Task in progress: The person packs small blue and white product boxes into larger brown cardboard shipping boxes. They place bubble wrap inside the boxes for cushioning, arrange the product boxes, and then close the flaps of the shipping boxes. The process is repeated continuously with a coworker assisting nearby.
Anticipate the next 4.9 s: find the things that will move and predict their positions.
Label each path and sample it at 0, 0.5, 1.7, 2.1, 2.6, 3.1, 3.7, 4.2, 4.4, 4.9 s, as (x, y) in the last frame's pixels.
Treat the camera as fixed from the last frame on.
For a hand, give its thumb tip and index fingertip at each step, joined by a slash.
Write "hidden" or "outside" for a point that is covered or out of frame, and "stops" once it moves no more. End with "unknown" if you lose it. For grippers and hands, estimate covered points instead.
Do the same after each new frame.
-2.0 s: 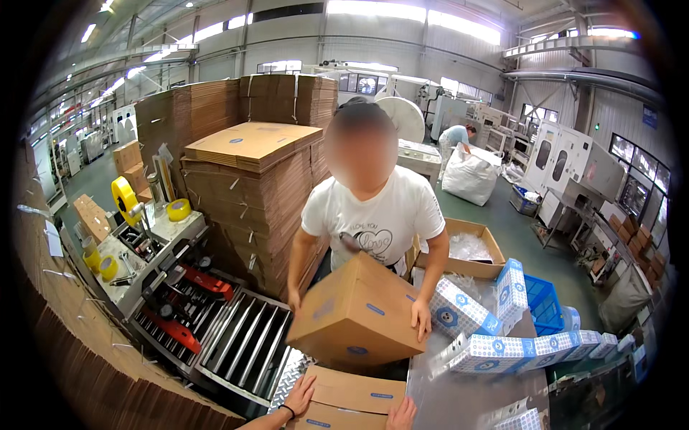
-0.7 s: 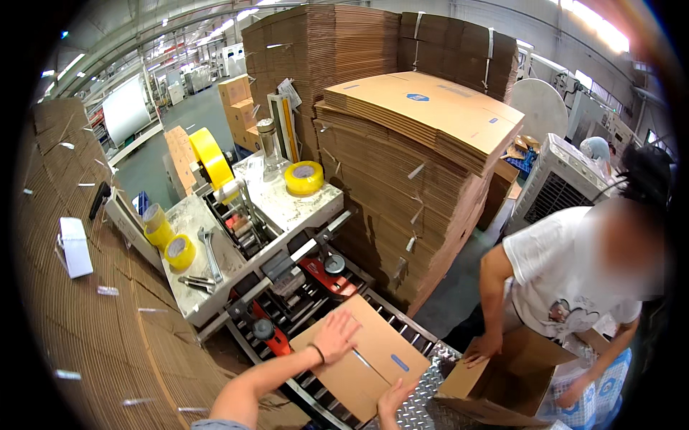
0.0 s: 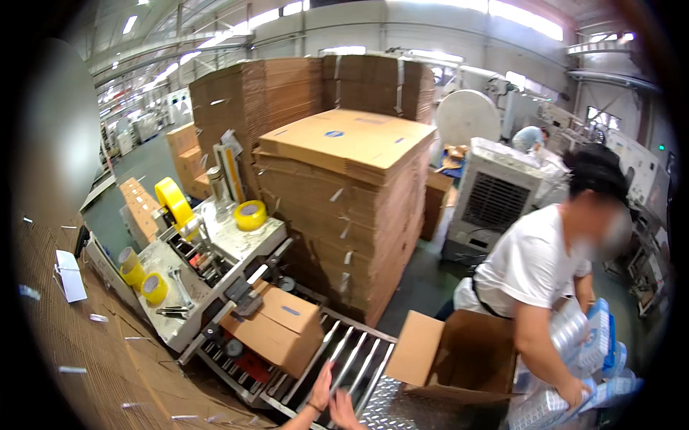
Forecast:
left hand: (327, 375)/(329, 365) outside/(178, 426) unknown
right hand: (329, 400)/(336, 389) outside outside/(473, 422) outside outside outside outside outside (533, 426)/(514, 426) outside

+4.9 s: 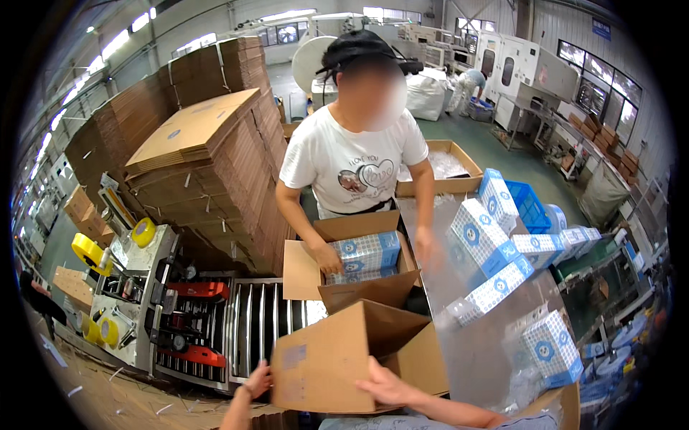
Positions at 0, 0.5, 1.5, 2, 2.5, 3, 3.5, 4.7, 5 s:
brown cardboard shipping box: (355, 360) (382, 366) (412, 357) stops
blue and white product pack: (533, 249) (533, 249) (527, 241) (522, 260) (483, 292) (412, 369) (399, 379) hidden hidden
blue and white product pack: hidden (567, 233) (567, 233) (567, 233) (521, 272) (516, 263) (393, 359) (444, 354) (444, 354)
blue and white product pack: hidden hidden (580, 226) (580, 226) (580, 226) (580, 226) (580, 226) (496, 244) (481, 289)
blue and white product pack: hidden hidden hidden (605, 217) (605, 217) (605, 217) (605, 217) (538, 248) (500, 280)
left hand: (264, 359)/(277, 368) (307, 357)/(309, 353) (417, 349)/(422, 343) (459, 312)/(474, 275) (422, 315)/(401, 287) (377, 392)/(378, 371) (373, 397)/(365, 384) (448, 267)/(467, 236) (410, 345)/(398, 315)
right hand: (355, 380)/(358, 360) (439, 360)/(440, 358) (497, 262)/(502, 225) (500, 269)/(497, 252) (481, 299)/(490, 269) (501, 287)/(488, 284) (388, 373)/(375, 360) (505, 266)/(507, 249) (481, 292)/(487, 257)

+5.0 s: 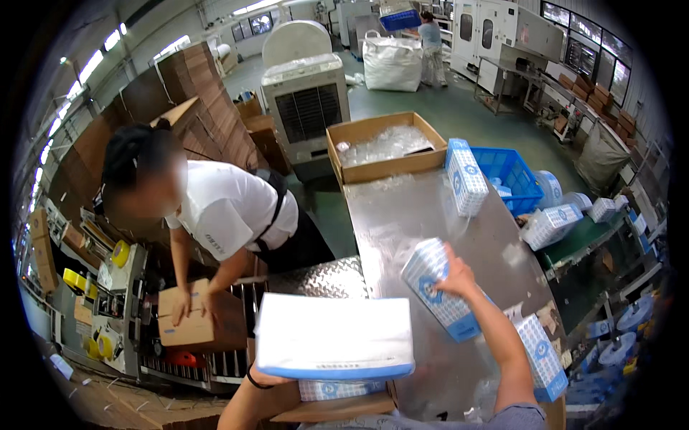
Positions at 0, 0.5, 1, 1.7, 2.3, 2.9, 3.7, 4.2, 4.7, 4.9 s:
blue and white product pack: (334, 335) (334, 394) (333, 396) (333, 396) (333, 396) (333, 396) (333, 396) hidden hidden hidden
blue and white product pack: (441, 288) (451, 293) (321, 346) (339, 359) (339, 359) (339, 359) (339, 359) (339, 359) (339, 359) hidden
blue and white product pack: (551, 226) (551, 226) (551, 226) (551, 226) (551, 226) (551, 226) (551, 226) (418, 290) (433, 334) (378, 350)
blue and white product pack: hidden hidden (536, 236) (536, 236) (536, 236) (536, 236) (536, 236) (536, 236) (437, 273) (449, 284)
small clear plastic piece: hidden hidden hidden hidden (474, 389) (462, 359) hidden hidden hidden hidden
small clear plastic piece: hidden hidden hidden hidden (502, 379) (493, 392) hidden hidden hidden hidden
left hand: (308, 367)/(303, 332) (339, 393)/(346, 381) (326, 377)/(328, 367) (318, 358)/(313, 352) (465, 391)/(481, 388) (465, 350)/(464, 357) (315, 376)/(318, 364) (400, 308)/(408, 264) (377, 341)/(388, 301) (326, 382)/(321, 333)
right hand: (439, 290)/(446, 248) (492, 284)/(469, 276) (317, 353)/(297, 341) (327, 350)/(326, 347) (504, 379)/(508, 380) (509, 381)/(498, 389) (394, 286)/(397, 264) (427, 275)/(423, 248) (448, 298)/(456, 256) (461, 297)/(479, 255)

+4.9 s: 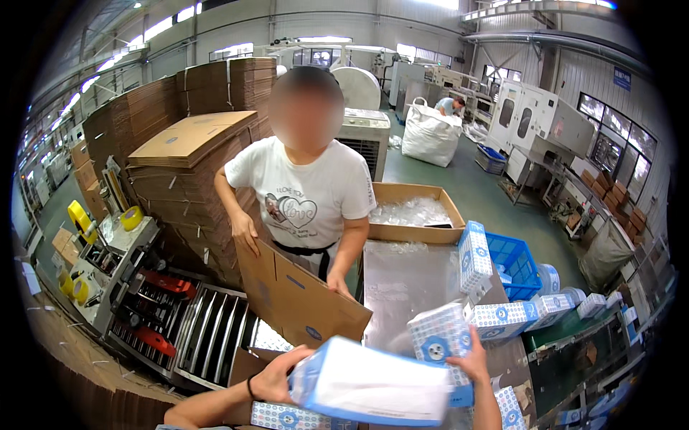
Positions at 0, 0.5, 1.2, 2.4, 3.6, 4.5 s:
brown cardboard shipping box: (269, 392) (269, 392) (279, 387) (281, 399) (242, 391) (152, 297)
blue and white product pack: (444, 344) (260, 390) (302, 391) (302, 391) hidden hidden
left hand: (316, 402)/(325, 357) (309, 412)/(315, 395) (284, 408)/(292, 390) outside/(288, 423) (232, 357)/(234, 343) (174, 298)/(170, 285)
right hand: (449, 360)/(474, 326) (327, 392)/(313, 373) (341, 414)/(337, 407) (291, 393)/(290, 376) (323, 410)/(329, 401) (219, 313)/(226, 308)

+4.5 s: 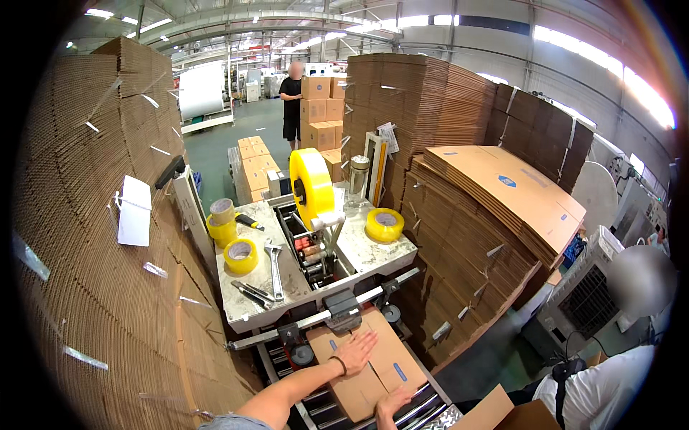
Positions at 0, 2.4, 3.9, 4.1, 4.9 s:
right hand: (405, 391)/(416, 390) outside unknown

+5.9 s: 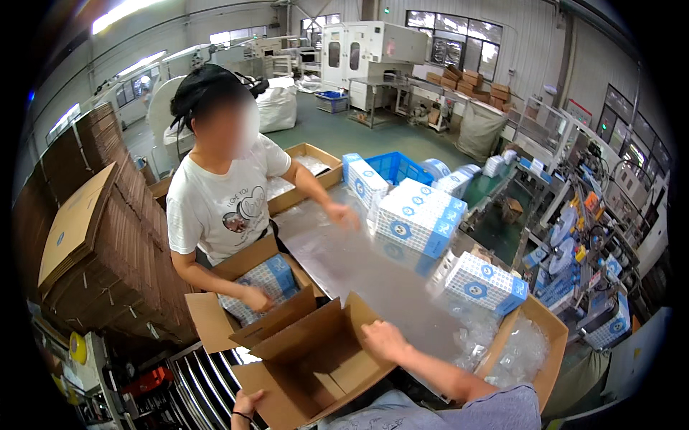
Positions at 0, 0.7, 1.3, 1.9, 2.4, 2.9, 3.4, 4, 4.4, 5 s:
brown cardboard shipping box: (314, 363) (331, 358) (333, 324) stops
blue and white product pack: hidden (433, 204) (428, 207) (401, 277) (372, 278) (300, 405) hidden hidden hidden hidden
blue and white product pack: hidden (457, 180) (457, 180) (457, 180) (397, 246) (351, 274) (335, 371) (357, 338) (357, 338) hidden
blue and white product pack: hidden (492, 162) (492, 162) (492, 162) (492, 162) (492, 162) (492, 162) (388, 225) (387, 230) (358, 306)
blue and white product pack: hidden hidden hidden (450, 164) (450, 164) (450, 164) (450, 164) (450, 164) (429, 191) (400, 224)
left hand: (263, 393)/(261, 384) (275, 334)/(266, 320) (332, 329)/(332, 323) (398, 292)/(403, 263) (345, 294)/(325, 265) (331, 395)/(325, 380) (343, 393)/(339, 384) (356, 306)/(349, 283) (354, 281)/(363, 245) (328, 372)/(307, 352)
right hand: (367, 338)/(365, 330) (482, 292)/(496, 267) (442, 221)/(459, 210) (419, 256)/(409, 238) (391, 269)/(383, 234) (381, 306)/(355, 285) (342, 379)/(332, 378) (371, 261)/(357, 238) (416, 201)/(407, 188) (397, 257)/(392, 224)

